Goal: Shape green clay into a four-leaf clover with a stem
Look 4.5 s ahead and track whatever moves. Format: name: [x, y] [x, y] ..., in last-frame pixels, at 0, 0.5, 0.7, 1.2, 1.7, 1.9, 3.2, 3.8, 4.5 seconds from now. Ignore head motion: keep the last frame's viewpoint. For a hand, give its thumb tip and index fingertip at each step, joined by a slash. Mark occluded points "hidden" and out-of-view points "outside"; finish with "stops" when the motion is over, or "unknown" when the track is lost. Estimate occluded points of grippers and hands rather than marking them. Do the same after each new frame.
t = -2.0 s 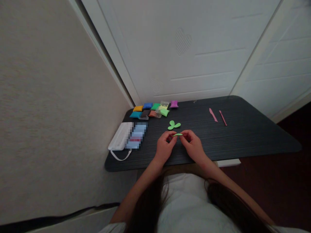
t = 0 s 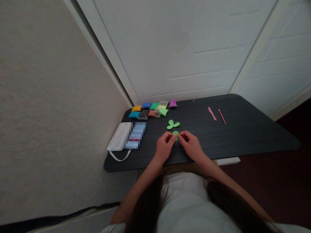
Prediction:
left hand: [175, 137]/[175, 140] [176, 137]/[176, 143] [177, 137]/[175, 143] [176, 138]/[177, 136] [175, 137]/[176, 133] [175, 138]/[176, 134] [176, 139]/[177, 135] [175, 138]/[176, 134] [174, 137]/[175, 133]

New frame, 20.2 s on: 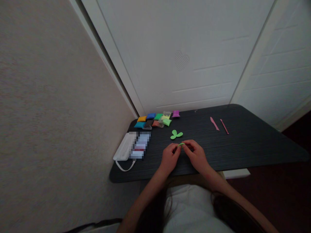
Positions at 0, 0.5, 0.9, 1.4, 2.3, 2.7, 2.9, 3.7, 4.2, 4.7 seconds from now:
single green clay leaf: [181, 144] [182, 144] [182, 144] [182, 144] [183, 143] [183, 143] [181, 143] [185, 144] [182, 139] [180, 136]
left hand: [181, 147]/[183, 149] [181, 147]/[183, 148] [181, 147]/[183, 148] [181, 147]/[183, 148] [181, 147]/[182, 148] [180, 147]/[181, 147] [178, 145]/[179, 146] [169, 134]/[170, 134] [175, 137]/[173, 137] [174, 134]/[173, 131]
right hand: [185, 146]/[182, 144] [185, 145]/[183, 143] [185, 145]/[183, 143] [185, 145]/[183, 143] [186, 145]/[184, 142] [187, 145]/[185, 140] [185, 145]/[182, 140] [188, 150]/[186, 144] [183, 143]/[183, 139] [183, 141]/[181, 135]

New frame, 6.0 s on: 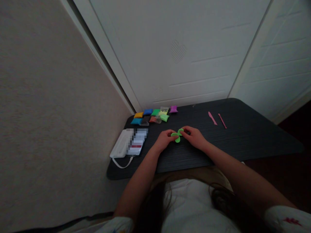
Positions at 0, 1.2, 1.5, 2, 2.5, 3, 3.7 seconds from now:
three-leaf green clay clover: [177, 137] [177, 137] [177, 137] [178, 138] [172, 131] [175, 131] [175, 132]
left hand: [178, 137]/[178, 135] [179, 138]/[178, 130] [179, 139]/[179, 130] [179, 138]/[179, 131] [173, 131]/[171, 126] [175, 133]/[173, 127] [176, 133]/[174, 126]

